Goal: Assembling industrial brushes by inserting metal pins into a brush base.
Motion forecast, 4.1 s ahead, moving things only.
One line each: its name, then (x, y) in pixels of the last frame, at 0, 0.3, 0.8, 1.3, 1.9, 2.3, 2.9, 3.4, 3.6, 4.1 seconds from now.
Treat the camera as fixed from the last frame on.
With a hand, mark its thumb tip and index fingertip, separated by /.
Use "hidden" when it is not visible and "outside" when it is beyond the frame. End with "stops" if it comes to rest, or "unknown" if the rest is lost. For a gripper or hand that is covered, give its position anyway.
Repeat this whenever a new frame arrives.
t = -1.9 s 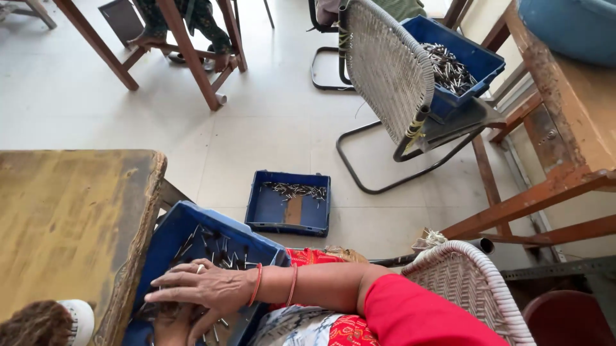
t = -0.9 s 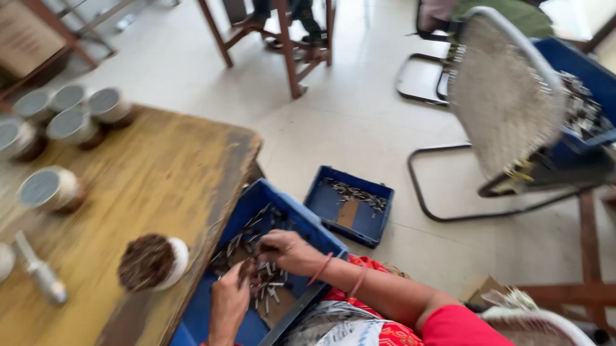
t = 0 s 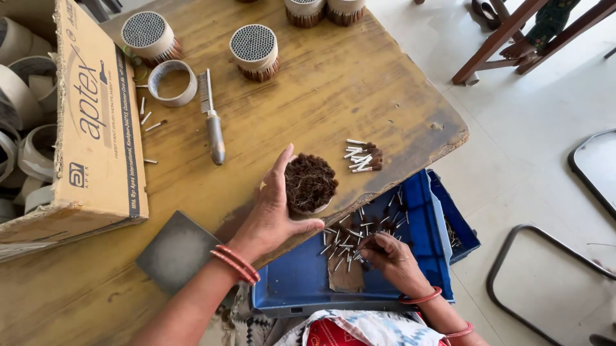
white ring packed with brown bristle tufts: (310, 185) (304, 154) (305, 165) (304, 165) (316, 168) (294, 164) (288, 166) (286, 159) (301, 157) (301, 157)
bunch of metal pins with brown bristles: (371, 245) (345, 240) (311, 185) hidden hidden hidden hidden hidden hidden hidden
bunch of metal pins with brown bristles: (364, 156) (364, 156) (364, 156) (364, 156) (364, 156) (364, 156) (364, 156) (364, 156) (348, 162) (342, 170)
left hand: (324, 228)/(291, 145) (316, 188)/(281, 114) (316, 200)/(283, 117) (322, 195)/(279, 117) (340, 198)/(328, 135) (308, 149)/(308, 144) (291, 145)/(297, 145) (297, 162)/(293, 129) (294, 161)/(290, 131) (320, 185)/(299, 143)
right hand: (362, 254)/(360, 250) (349, 242)/(346, 238) (315, 193)/(305, 184) (301, 197)/(296, 143) (369, 164)/(376, 130) (371, 172)/(368, 159) (363, 166)/(366, 157) (368, 172)/(364, 137) (356, 174)/(352, 148) (351, 175)/(350, 166)

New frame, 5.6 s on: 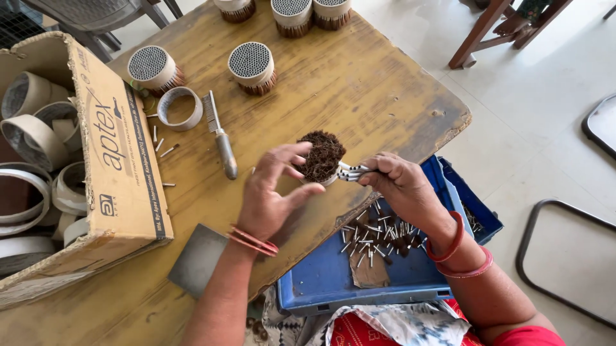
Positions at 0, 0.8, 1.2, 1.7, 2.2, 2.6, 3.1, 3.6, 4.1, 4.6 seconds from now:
white ring packed with brown bristle tufts: (321, 158) (321, 158) (314, 154) (323, 158) (322, 161) (318, 161) (328, 168) stops
single metal pin: hidden (252, 178) (252, 178) (252, 178) (252, 178) (252, 178) (260, 176) (269, 174) (294, 170) (303, 164)
left hand: (316, 181)/(301, 144) (330, 185)/(317, 162) (334, 185)/(288, 123) (332, 190)/(306, 123) (339, 189)/(307, 128) (341, 189)/(287, 119) (318, 189)/(287, 133) (275, 172)/(263, 145) (294, 177)/(274, 150) (290, 163)/(289, 156)
right hand: (364, 178)/(362, 173) (371, 177)/(361, 168) (370, 181)/(349, 179) (344, 189)/(320, 177) (348, 189)/(323, 184) (328, 194)/(306, 149) (351, 176)/(347, 123) (416, 172)/(412, 158) (419, 180)/(414, 167) (403, 183)/(397, 169)

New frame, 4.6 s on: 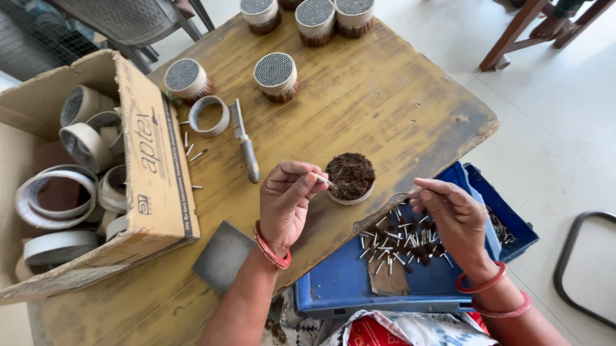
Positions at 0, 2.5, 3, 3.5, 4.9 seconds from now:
white ring packed with brown bristle tufts: (349, 178) hidden (355, 177) (343, 177) (336, 170)
right hand: (425, 197)/(420, 182) outside outside/(599, 210) (343, 226)/(330, 149) (383, 208)/(387, 208)

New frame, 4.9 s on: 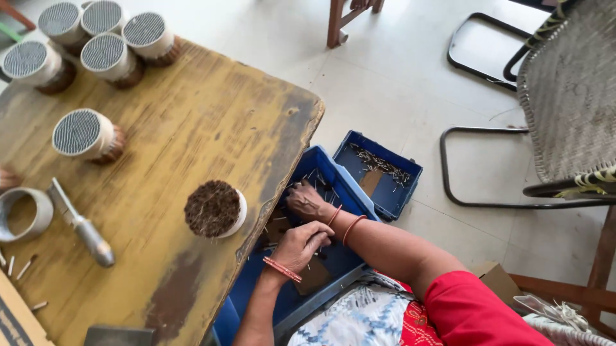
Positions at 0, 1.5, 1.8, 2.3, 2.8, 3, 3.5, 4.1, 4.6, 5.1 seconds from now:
bunch of metal pins with brown bristles: hidden (298, 232) (302, 237) (279, 229) (294, 240) (283, 232) (288, 238) (274, 237) (284, 228) (296, 239)
left hand: (327, 237)/(332, 235) (305, 234)/(306, 231) (307, 235)/(310, 241) (281, 221)/(294, 216) (303, 229)/(306, 225) (288, 225)/(296, 222) (297, 228)/(298, 223) (281, 223)/(291, 218) (291, 226)/(299, 221) (291, 225)/(295, 219)
right hand: (293, 205)/(297, 204) (306, 235)/(306, 222) (310, 245)/(305, 242) (299, 261)/(293, 256) (304, 245)/(295, 241) (303, 244)/(299, 239) (297, 243)/(286, 229) (297, 257)/(288, 250) (304, 232)/(297, 227) (310, 244)/(305, 234)

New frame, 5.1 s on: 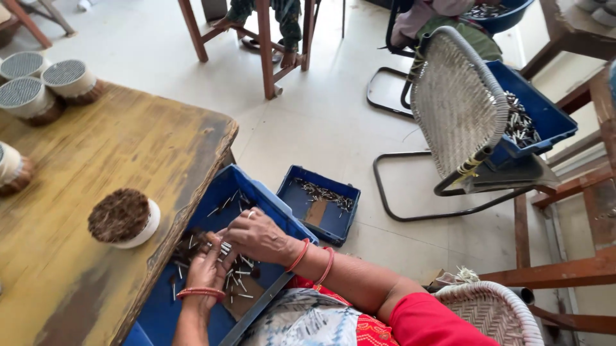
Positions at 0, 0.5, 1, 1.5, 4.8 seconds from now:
bunch of metal pins with brown bristles: (219, 248) (233, 248) (242, 244) (244, 241) (243, 221)
left hand: (217, 238)/(222, 234) (241, 244)/(248, 236) (250, 253)/(236, 226) (233, 245)/(237, 238) unknown
right hand: (229, 246)/(222, 237) (244, 278)/(220, 239) (246, 255)/(241, 248) (245, 240)/(241, 237) (246, 226)/(243, 221)

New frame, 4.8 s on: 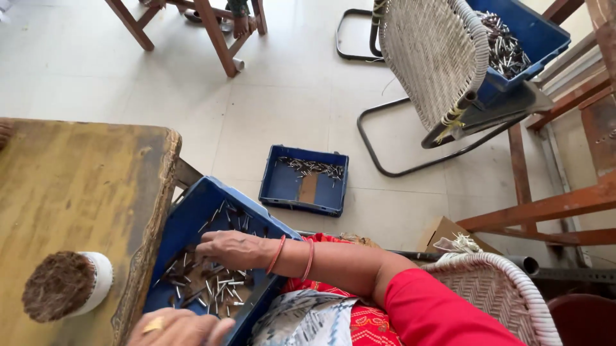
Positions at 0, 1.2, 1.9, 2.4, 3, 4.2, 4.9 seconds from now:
white ring packed with brown bristle tufts: (65, 285) (133, 249) (135, 244) (126, 256) (117, 258) (108, 279) (93, 286)
bunch of metal pins with brown bristles: (204, 258) (43, 317) hidden hidden hidden hidden hidden
right hand: (208, 263)/(203, 258) (71, 308)/(36, 321) (77, 312)/(41, 331) outside outside (66, 270)/(52, 199) (188, 313)/(174, 301)

